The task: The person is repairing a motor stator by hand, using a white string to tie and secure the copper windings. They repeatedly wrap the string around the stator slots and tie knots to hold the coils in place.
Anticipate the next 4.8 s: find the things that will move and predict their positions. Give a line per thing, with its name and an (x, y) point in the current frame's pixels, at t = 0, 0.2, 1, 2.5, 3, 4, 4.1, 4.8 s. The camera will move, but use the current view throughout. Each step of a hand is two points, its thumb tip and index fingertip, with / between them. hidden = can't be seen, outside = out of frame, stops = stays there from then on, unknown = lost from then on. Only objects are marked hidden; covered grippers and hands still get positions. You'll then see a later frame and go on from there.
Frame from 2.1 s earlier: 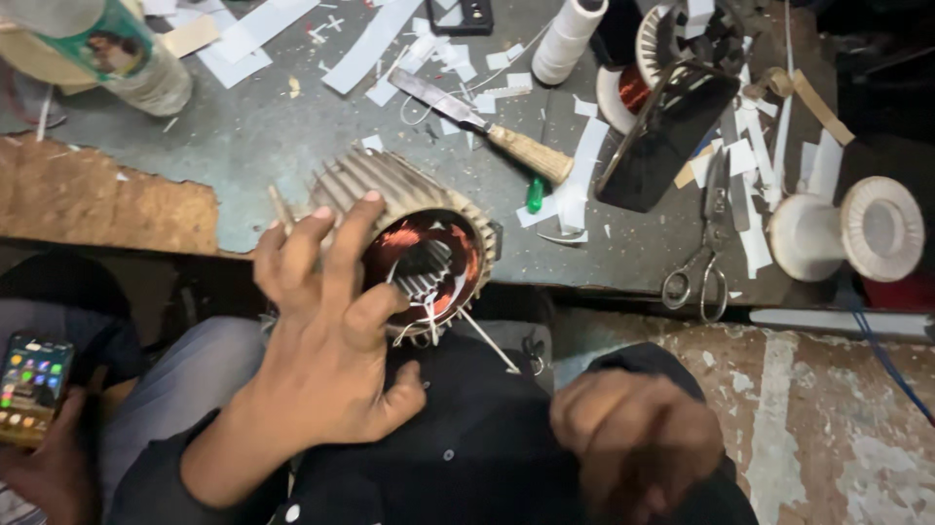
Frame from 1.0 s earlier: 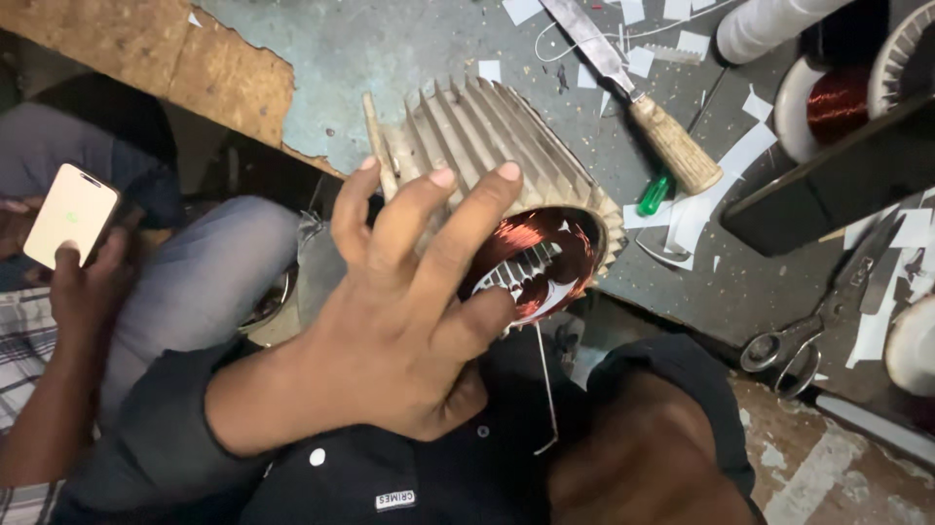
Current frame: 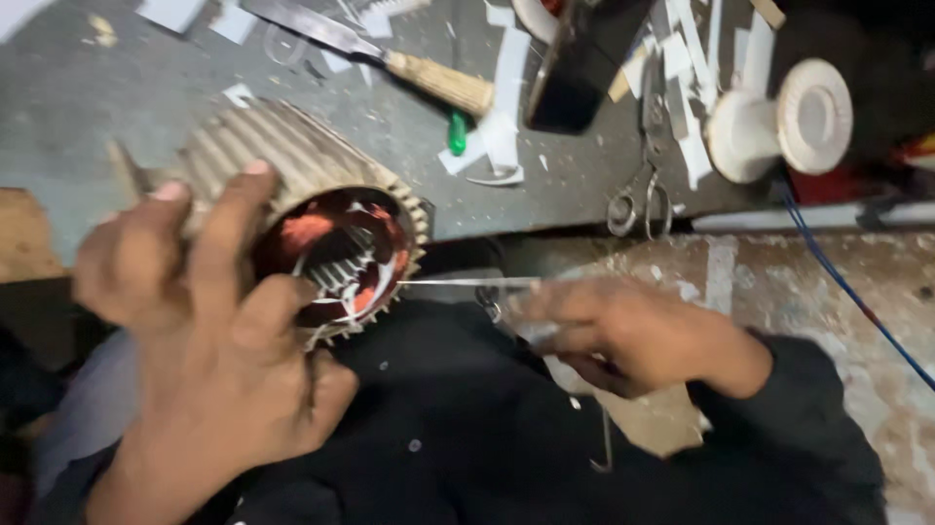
finned motor stator with copper windings: (292, 219) (308, 230) (330, 229) (318, 220) (308, 232) (341, 236) (339, 233) (324, 221)
white lacing string with wire needle: (467, 281) (483, 310) (491, 287) (485, 369) (486, 379) (438, 369) (444, 360) (441, 274)
left hand: (329, 343)/(295, 276) (339, 345)/(298, 270) (361, 349)/(345, 261) (395, 322)/(384, 312) (397, 310)/(355, 296) (411, 320)/(373, 306) (407, 316)/(370, 300) (402, 311)/(356, 297)
right hand: (577, 360)/(549, 350) (593, 375)/(567, 365) (504, 332)/(502, 305) (415, 317)/(439, 301) (405, 372)/(447, 333) (563, 488)/(512, 475) (611, 456)/(576, 441) (453, 273)/(444, 257)

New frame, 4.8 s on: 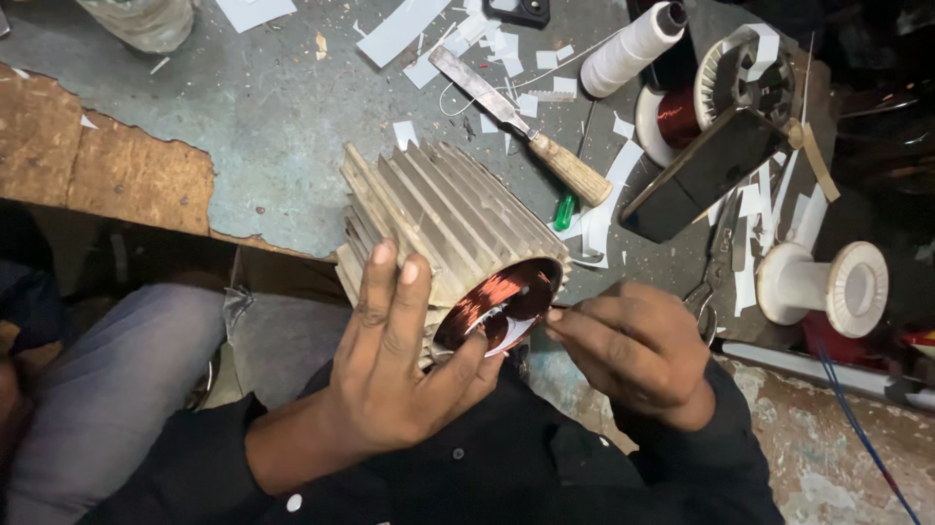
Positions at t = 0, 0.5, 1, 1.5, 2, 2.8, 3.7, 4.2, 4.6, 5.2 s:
finned motor stator with copper windings: (454, 248) (448, 256) (446, 256) (451, 265) (462, 261) (456, 261) (459, 260) (462, 264) (476, 260) (478, 255)
white lacing string with wire needle: (544, 324) (499, 324) (489, 328) (484, 331) (478, 363) (560, 438) (544, 359) (514, 370) (500, 429) (501, 430)
left hand: (498, 348)/(468, 325) (487, 351)/(469, 330) (490, 354)/(472, 335) (495, 354)/(473, 330) (498, 344)/(476, 323) (485, 354)/(465, 332) (490, 353)/(476, 331) (495, 354)/(468, 337) (490, 364)/(480, 347) (498, 360)/(510, 342)
right hand: (550, 324)/(558, 311) (483, 321)/(492, 300) (493, 344)/(486, 317) (493, 339)/(503, 314) (520, 432)/(506, 404) outside (605, 405)/(596, 396) (520, 395)/(516, 385) (587, 422)/(560, 422) (570, 433)/(545, 422)

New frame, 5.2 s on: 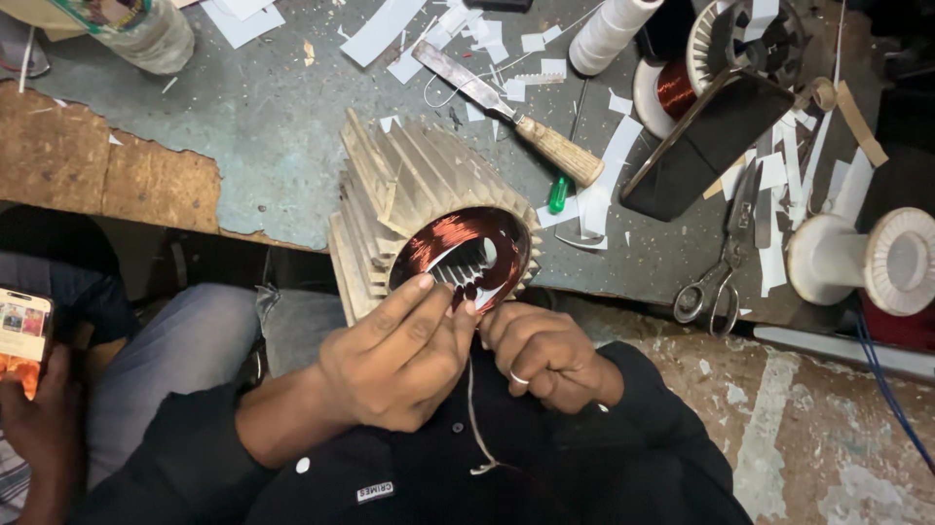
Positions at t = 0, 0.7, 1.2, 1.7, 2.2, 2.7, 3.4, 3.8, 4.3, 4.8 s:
finned motor stator with copper windings: (435, 222) (447, 231) (430, 232) (437, 236) (433, 220) (426, 206) (420, 204) (421, 202) (402, 204) (377, 211)
white lacing string with wire needle: (473, 391) (487, 413) (512, 380) (541, 379) (538, 348) (511, 314) (490, 301) (480, 295) (481, 267) (482, 246)
left hand: (461, 322)/(470, 304) (470, 322)/(449, 296) (470, 318)/(429, 298) (472, 320)/(439, 300) (470, 305)/(439, 293) (467, 294)/(434, 294) (453, 294)/(434, 299) (450, 298)/(440, 301) (442, 302)/(428, 300) (426, 311)/(395, 310)
right hand: (535, 391)/(522, 385) (543, 441)/(533, 417) (574, 443)/(584, 428) (648, 508)/(654, 496) (697, 481)/(695, 455) (736, 370)/(716, 349) (558, 295)/(566, 289) (522, 307)/(519, 292) (478, 297)/(465, 272) (497, 284)/(485, 246)

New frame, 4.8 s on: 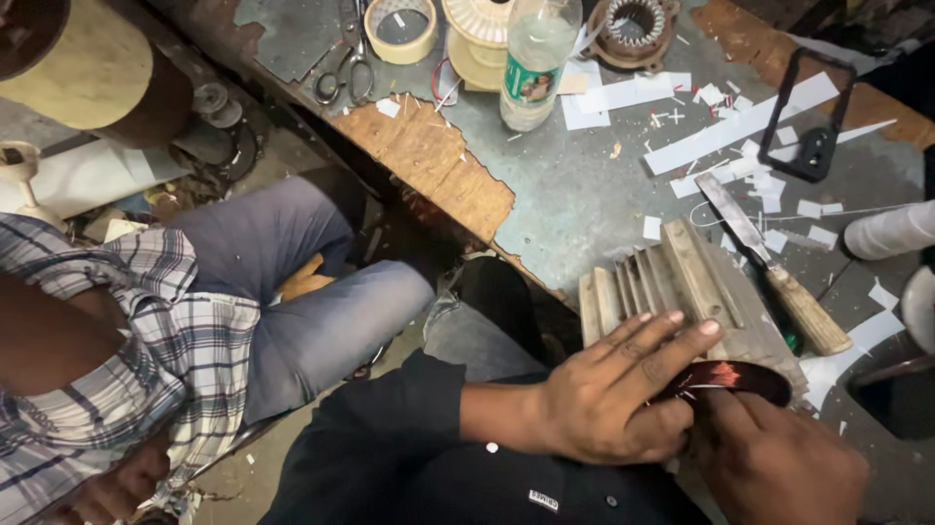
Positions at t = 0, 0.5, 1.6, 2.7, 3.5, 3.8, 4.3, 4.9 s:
finned motor stator with copper windings: (687, 321) (701, 338) (700, 352) (738, 340) (737, 341) (738, 337) (745, 335) (746, 340)
white lacing string with wire needle: (704, 389) (696, 398) (770, 507) (708, 488) (762, 506) (762, 498) (771, 451) (711, 438)
left hand: (689, 415)/(661, 400) (691, 426)/(674, 393) (693, 421)/(666, 390) (729, 416)/(700, 373) (725, 410)/(699, 370) (725, 409)/(700, 365) (734, 408)/(713, 368) (737, 411)/(706, 372)
right hand: (702, 429)/(709, 390) (731, 454)/(732, 396) outside outside outside/(791, 501) outside (786, 507)/(810, 511) (766, 462)/(776, 452)

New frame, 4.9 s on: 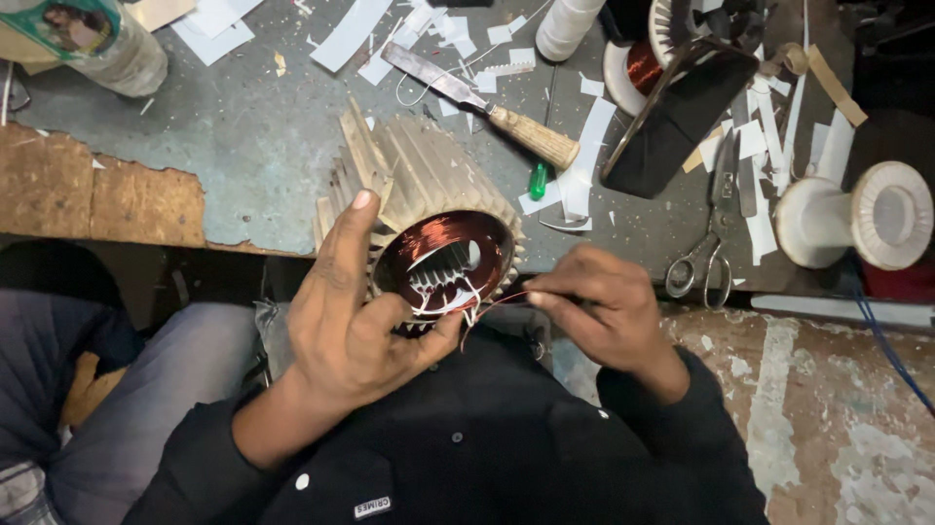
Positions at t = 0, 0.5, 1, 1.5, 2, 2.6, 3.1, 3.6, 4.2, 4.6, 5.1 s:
finned motor stator with copper windings: (424, 222) (416, 229) (412, 227) (406, 230) (405, 228) (403, 229) (398, 230) (410, 221) (410, 214) (408, 207) (413, 222)
white lacing string with wire needle: (482, 311) (472, 314) (469, 311) (467, 306) (479, 310) (469, 299) (475, 301) (498, 388) (522, 375) (557, 298) (517, 345)
left hand: (461, 292)/(391, 287) (452, 296)/(388, 292) (458, 300)/(385, 289) (449, 294)/(380, 290) (449, 294)/(380, 293) (445, 288)/(375, 289) (447, 296)/(375, 290) (446, 289)/(375, 287) (441, 288)/(381, 275) (449, 295)/(414, 273) (449, 302)/(413, 283)
right hand: (535, 300)/(534, 289) (479, 347)/(475, 349) (476, 320)/(476, 329) (456, 324)/(469, 321) (529, 314)/(538, 300) (469, 344)/(456, 359) (462, 332)/(450, 335) outside outside (616, 348)/(609, 333) (494, 320)/(506, 311)

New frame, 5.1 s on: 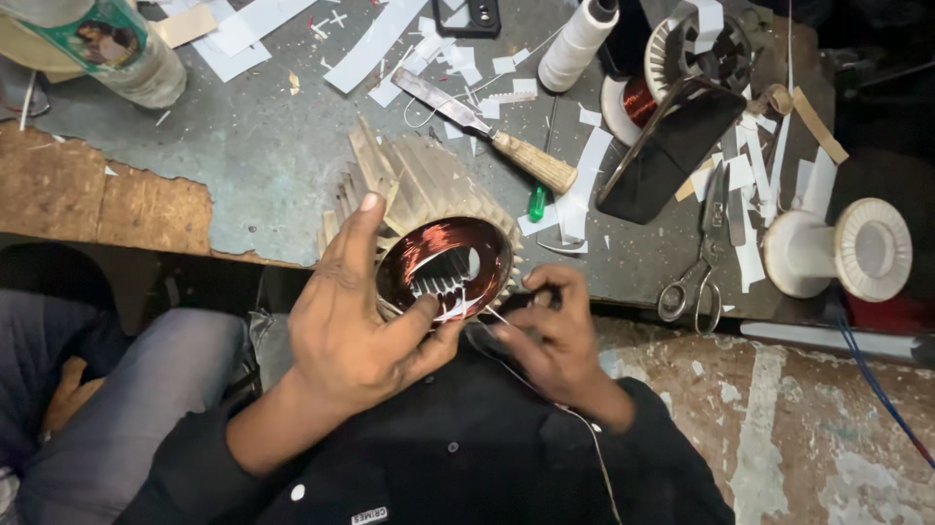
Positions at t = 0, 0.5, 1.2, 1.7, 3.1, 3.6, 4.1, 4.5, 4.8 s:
finned motor stator with copper windings: (427, 233) (427, 234) (430, 236) (442, 230) (423, 237) (444, 237) (444, 230) (448, 226) (438, 219)
white lacing string with wire needle: (519, 357) (510, 328) (495, 402) (496, 401) (441, 439) (437, 423) (549, 341) (528, 369) (520, 353)
left hand: (458, 311)/(426, 291) (454, 315)/(420, 297) (450, 335)/(456, 318) (469, 326)/(469, 319) (451, 322)/(445, 317) (464, 310)/(426, 291) (477, 322)/(433, 296) (477, 319)/(435, 301) (483, 313)/(439, 294)
right hand: (496, 332)/(508, 324) (505, 340)/(528, 303) (550, 365)/(536, 378) (547, 388)/(526, 390) (498, 371)/(504, 338) (542, 332)/(549, 329) (634, 490)/(607, 443) (618, 488)/(578, 485) (637, 437)/(617, 426)

